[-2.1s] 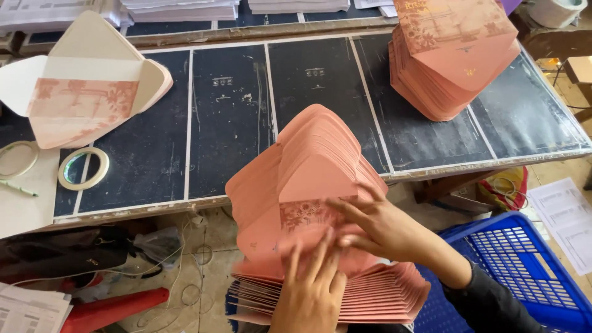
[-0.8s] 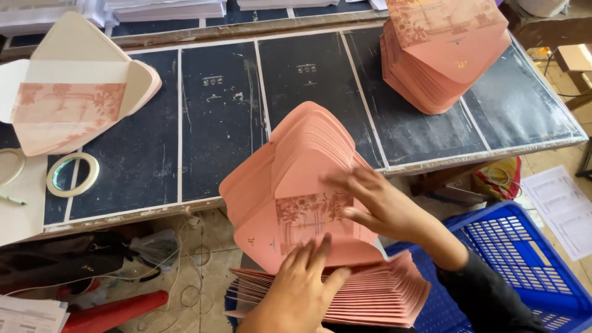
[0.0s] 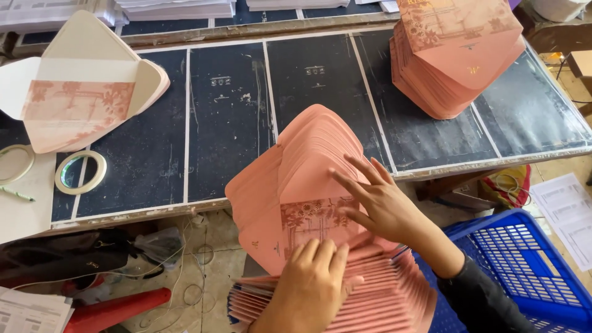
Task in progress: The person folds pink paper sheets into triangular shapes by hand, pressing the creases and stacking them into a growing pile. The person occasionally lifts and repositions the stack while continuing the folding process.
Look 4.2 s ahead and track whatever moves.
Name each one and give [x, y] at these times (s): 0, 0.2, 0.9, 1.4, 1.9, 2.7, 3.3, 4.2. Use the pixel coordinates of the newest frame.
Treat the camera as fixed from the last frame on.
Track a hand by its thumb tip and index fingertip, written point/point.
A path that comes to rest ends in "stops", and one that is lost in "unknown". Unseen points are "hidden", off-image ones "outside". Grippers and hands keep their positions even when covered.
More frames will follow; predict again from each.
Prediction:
left hand: [367, 281]/[348, 244] [370, 307]/[351, 290] [368, 287]/[370, 245] [366, 286]/[375, 245] [368, 292]/[352, 232] [367, 289]/[370, 241] [370, 297]/[339, 257] [372, 302]/[343, 271]
right hand: [339, 212]/[329, 171] [345, 217]/[330, 176] [339, 199]/[327, 160] [343, 200]/[328, 160] [351, 203]/[381, 206] [345, 197]/[338, 174] [342, 212]/[327, 172] [349, 192]/[338, 183]

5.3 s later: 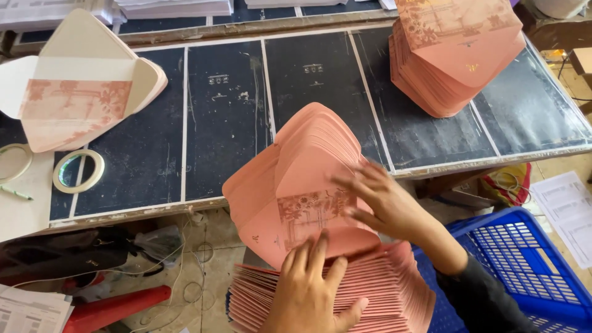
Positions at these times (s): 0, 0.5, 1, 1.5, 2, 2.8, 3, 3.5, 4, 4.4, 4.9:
left hand: [366, 300]/[343, 255] [369, 300]/[365, 239] [357, 277]/[344, 251] [358, 273]/[341, 249] [355, 272]/[356, 231] [359, 272]/[344, 245] [356, 266]/[355, 228] [359, 267]/[342, 250] [358, 272]/[352, 237] [360, 271]/[366, 229] [361, 273]/[347, 241]
right hand: [343, 213]/[329, 179] [344, 205]/[330, 163] [343, 206]/[330, 173] [343, 213]/[332, 178] [338, 184]/[344, 198] [346, 214]/[333, 184] [348, 190]/[326, 167] [352, 207]/[329, 198] [337, 197]/[324, 163] [334, 196]/[321, 160] [343, 177]/[336, 162]

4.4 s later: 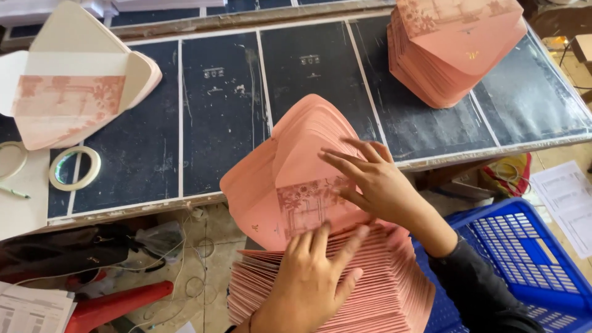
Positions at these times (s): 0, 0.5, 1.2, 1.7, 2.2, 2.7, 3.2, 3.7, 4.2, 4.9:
left hand: [360, 267]/[366, 224] [361, 269]/[346, 237] [361, 271]/[361, 223] [365, 277]/[366, 225] [366, 275]/[342, 231] [365, 273]/[339, 236] [364, 272]/[342, 230] [364, 274]/[343, 234] [366, 274]/[350, 224] [366, 275]/[341, 230]
right hand: [333, 191]/[320, 155] [342, 172]/[335, 157] [338, 188]/[319, 159] [341, 189]/[324, 154] [341, 200]/[333, 159] [343, 207]/[329, 178] [348, 214]/[329, 189] [345, 202]/[327, 179] [336, 187]/[321, 154] [345, 208]/[327, 187]

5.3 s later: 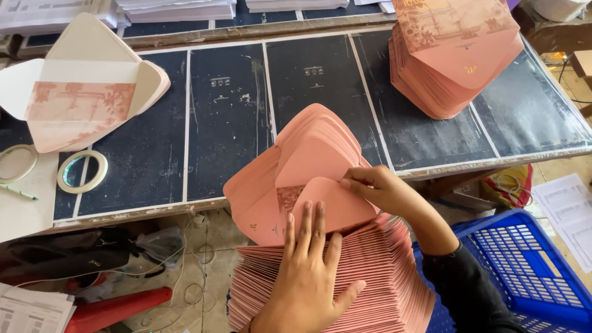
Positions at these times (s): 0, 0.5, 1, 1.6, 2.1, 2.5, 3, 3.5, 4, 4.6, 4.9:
stack of flat pink envelope sheets: [304, 179] [305, 180] [303, 181] [305, 183] [305, 179] [302, 177] [299, 179] [295, 172] stops
left hand: [366, 281]/[340, 230] [366, 283]/[338, 228] [363, 280]/[339, 215] [368, 280]/[339, 239] [367, 286]/[341, 241] [371, 279]/[342, 246] [366, 282]/[344, 247] [364, 278]/[363, 222] [370, 278]/[358, 222] [369, 274]/[347, 226] [369, 275]/[340, 240]
right hand: [342, 182]/[352, 197] [346, 178]/[337, 162] [343, 167]/[337, 161] [336, 203]/[326, 169] [346, 213]/[330, 198] [336, 210]/[326, 176] [346, 214]/[330, 193] [337, 177]/[320, 152] [340, 183]/[323, 155] [339, 175]/[321, 152] [339, 194]/[323, 172]

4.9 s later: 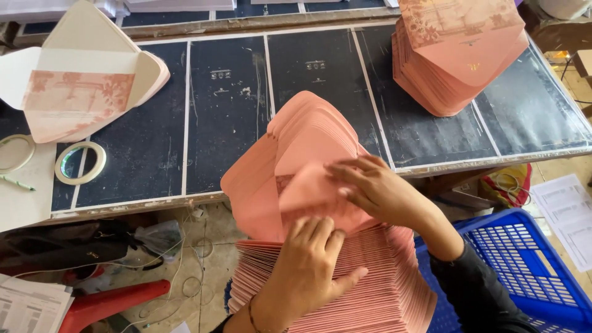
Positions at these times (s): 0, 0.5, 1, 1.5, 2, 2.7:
left hand: [369, 271]/[341, 236] [366, 263]/[343, 223] [368, 266]/[361, 205] [370, 267]/[338, 213] [368, 268]/[344, 216] [373, 280]/[351, 224]
right hand: [341, 190]/[325, 168] [349, 187]/[339, 192] [340, 182]/[323, 153] [341, 179]/[329, 145] [347, 171]/[337, 157] [341, 181]/[341, 180]

